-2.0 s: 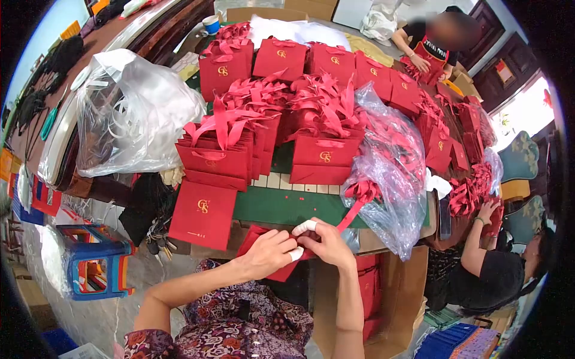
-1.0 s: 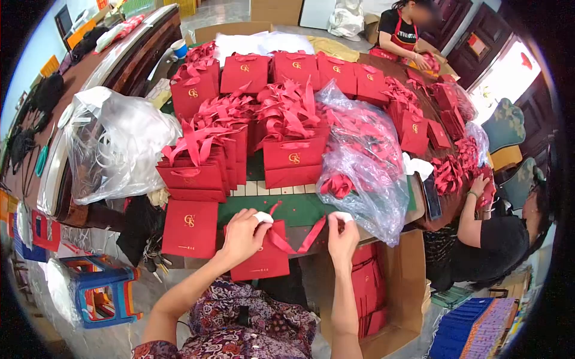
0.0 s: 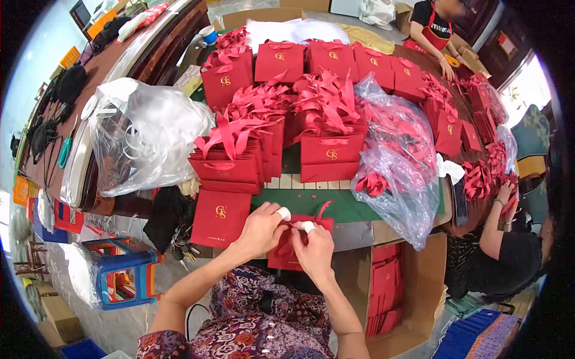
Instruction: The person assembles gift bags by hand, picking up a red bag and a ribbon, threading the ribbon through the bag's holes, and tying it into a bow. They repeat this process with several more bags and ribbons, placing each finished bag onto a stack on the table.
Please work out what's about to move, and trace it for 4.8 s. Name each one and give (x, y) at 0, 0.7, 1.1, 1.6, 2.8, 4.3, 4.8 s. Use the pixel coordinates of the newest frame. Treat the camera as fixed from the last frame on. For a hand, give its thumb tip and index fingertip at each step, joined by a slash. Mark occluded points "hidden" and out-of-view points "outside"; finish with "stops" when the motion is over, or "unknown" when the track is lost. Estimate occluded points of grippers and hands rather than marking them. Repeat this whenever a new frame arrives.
red paper gift bag: (293, 246) (288, 255) (292, 255) (295, 251) (295, 261) (300, 246) (313, 236)
red satin ribbon: (316, 218) (286, 253) (298, 238) (303, 233) (301, 246) (314, 237) (326, 234)
left hand: (284, 227)/(284, 218) (284, 224)/(283, 223) (288, 232)/(289, 229) (288, 234)/(284, 227) (291, 240)/(289, 231) (307, 220)/(305, 213) (295, 248)/(298, 216)
right hand: (295, 231)/(298, 227) (293, 241)/(299, 239) (293, 238)/(298, 238) (300, 236)/(305, 232) (299, 215)/(300, 216) (320, 209)/(315, 210) (342, 196)/(337, 197)

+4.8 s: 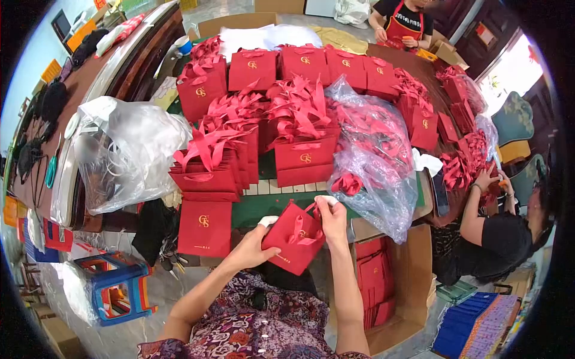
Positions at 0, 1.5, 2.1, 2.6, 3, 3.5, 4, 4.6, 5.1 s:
red paper gift bag: (294, 238) (277, 234) (277, 234) (287, 239) (287, 244) (288, 246) (291, 249) (284, 254) (289, 247)
red satin ribbon: (305, 235) (278, 192) stops
red satin ribbon: hidden (326, 209) (326, 209) (327, 207) (319, 208) (317, 207) (319, 206) (309, 251) (307, 221)
left hand: (277, 251)/(277, 220) (300, 220)/(303, 218) (294, 234)/(295, 214) (287, 225)/(285, 209) (287, 225)/(288, 218) (288, 227)/(290, 221) (294, 236)/(292, 228) (293, 247)/(295, 241) (291, 242)/(294, 237)
right hand: (319, 197)/(314, 199) (304, 243)/(306, 237) (299, 228)/(301, 222) (308, 228)/(310, 222) (299, 227)/(302, 225) (296, 229)/(301, 225) (307, 223)/(306, 220) (298, 234)/(299, 232) (318, 205)/(318, 206)

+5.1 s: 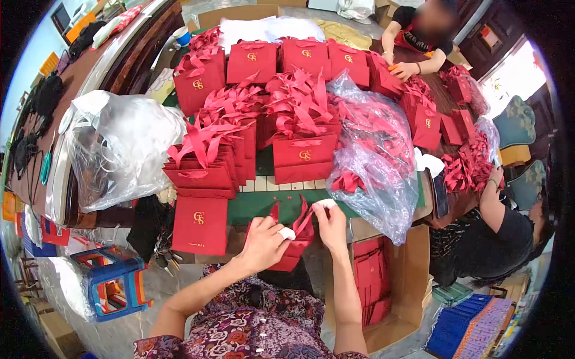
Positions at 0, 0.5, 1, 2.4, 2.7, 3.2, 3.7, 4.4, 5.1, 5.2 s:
red paper gift bag: (286, 247) (275, 245) (279, 233) (266, 233) (265, 234) (273, 238) (274, 242) (275, 243) stops
red satin ribbon: (305, 220) (309, 212) (324, 235) (289, 201) (290, 201) (293, 204) (294, 206) stops
left hand: (288, 242)/(291, 237) (278, 225)/(278, 218) (284, 210)/(279, 204) (254, 219)/(255, 201) (256, 220)/(257, 207) (258, 221)/(260, 218) (260, 223)/(263, 220) (261, 227)/(265, 220) (265, 233)/(266, 224) (267, 234)/(267, 223)
right hand: (317, 204)/(316, 205) (333, 210)/(336, 207) (367, 264)/(371, 263) (274, 226)/(275, 220) (270, 220)/(271, 215) (270, 225)/(275, 222) (269, 230)/(274, 226) (275, 229)/(277, 224) (274, 233)/(277, 228) (277, 234)/(279, 227)

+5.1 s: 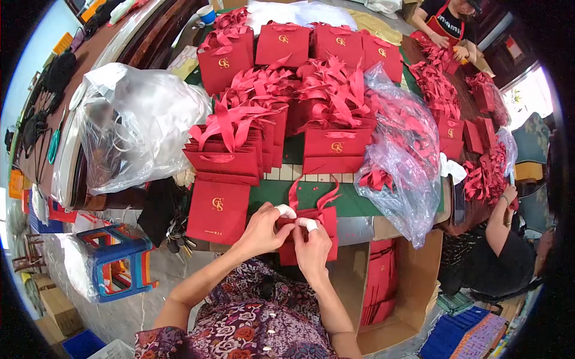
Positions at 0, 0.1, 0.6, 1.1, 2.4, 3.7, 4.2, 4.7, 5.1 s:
red paper gift bag: (300, 239) (299, 240) (304, 248) (309, 247) (311, 238) (330, 157) (336, 157) stops
red satin ribbon: (293, 192) (293, 192) (293, 192) (293, 192) (293, 192) (308, 106) hidden hidden hidden
red satin ribbon: (323, 202) (324, 202) (313, 242) (313, 219) (318, 218) (331, 128) hidden hidden hidden
left hand: (289, 225)/(290, 216) (291, 227)/(292, 215) (292, 234)/(298, 230) (298, 236)/(296, 226) (319, 210)/(317, 202) (306, 160)/(301, 134) (319, 158)/(301, 141) (284, 186)/(279, 169) (200, 210)/(202, 198)
right hand: (297, 226)/(301, 221) (301, 227)/(304, 220) (305, 226)/(306, 224) (311, 198)/(311, 201) (327, 204)/(326, 197) (350, 224)/(350, 216) (338, 216)/(341, 206) (319, 204)/(329, 189) (229, 252)/(231, 229)

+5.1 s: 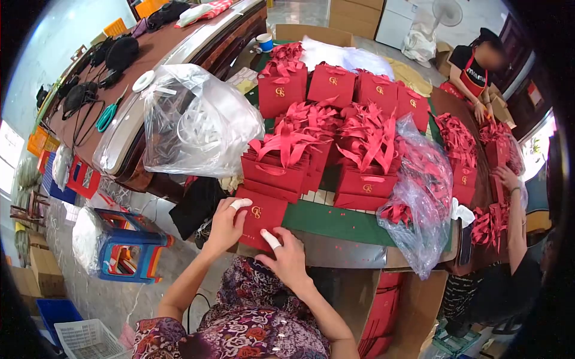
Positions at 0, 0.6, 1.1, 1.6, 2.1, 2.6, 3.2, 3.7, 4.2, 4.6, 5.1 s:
red paper gift bag: (257, 218) (298, 238) (321, 242) (324, 245) (322, 242) (322, 242) (325, 247) (323, 251) (319, 245) stops
red satin ribbon: hidden hidden hidden (393, 215) (369, 232) (366, 237) (374, 240) (378, 235) (376, 237) (379, 238) (382, 230)
left hand: (243, 212)/(247, 202) (253, 206)/(255, 191) (308, 239)/(314, 228) (317, 241)/(321, 219) (343, 239)/(345, 233) (337, 259)/(340, 254) (332, 231)/(334, 216) (331, 237)/(332, 224) (331, 225)/(334, 216) (337, 225)/(336, 219) (343, 242)/(342, 233)
right hand: (260, 254)/(267, 233) (313, 267)/(316, 258) (352, 263)/(355, 258) (393, 224)/(399, 222) (342, 256)/(348, 251) (343, 259)/(348, 252) (345, 260)/(347, 258) (345, 233)/(347, 232) (341, 226)/(344, 221) (347, 229)/(349, 225) (350, 229)/(348, 224)

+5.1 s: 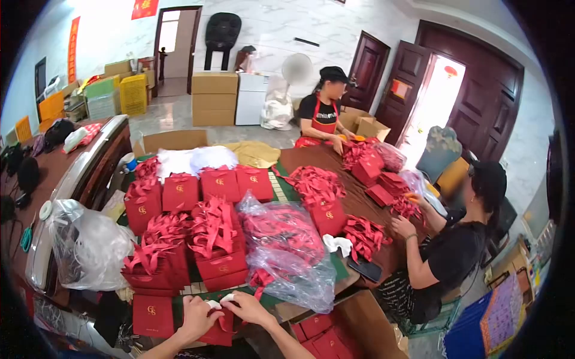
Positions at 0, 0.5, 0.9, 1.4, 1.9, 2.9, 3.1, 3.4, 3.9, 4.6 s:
red paper gift bag: (214, 325) (212, 327) (212, 317) (207, 303) (208, 305) (211, 309) (213, 322) (214, 332) (210, 323) (209, 331)
red satin ribbon: (257, 294) (250, 310) (250, 306) (257, 290) (255, 294) (251, 301) (244, 317) (255, 299) (243, 319) (240, 322)
left hand: (223, 316)/(219, 309) (216, 310)/(211, 304) (213, 306)/(210, 300) (211, 301)/(206, 293) (211, 301)/(208, 293) (211, 302)/(208, 296) (214, 310)/(209, 303) (217, 318)/(214, 314) (217, 320)/(221, 318) (209, 321)/(211, 317)
right hand: (224, 304)/(223, 301) (271, 236)/(271, 232) (272, 192)/(279, 193) (260, 189)/(265, 194) (258, 189)/(260, 193) (247, 222)/(243, 214) (222, 290)/(217, 286) (217, 311)/(212, 306) (224, 306)/(220, 304) (215, 317)/(212, 316)

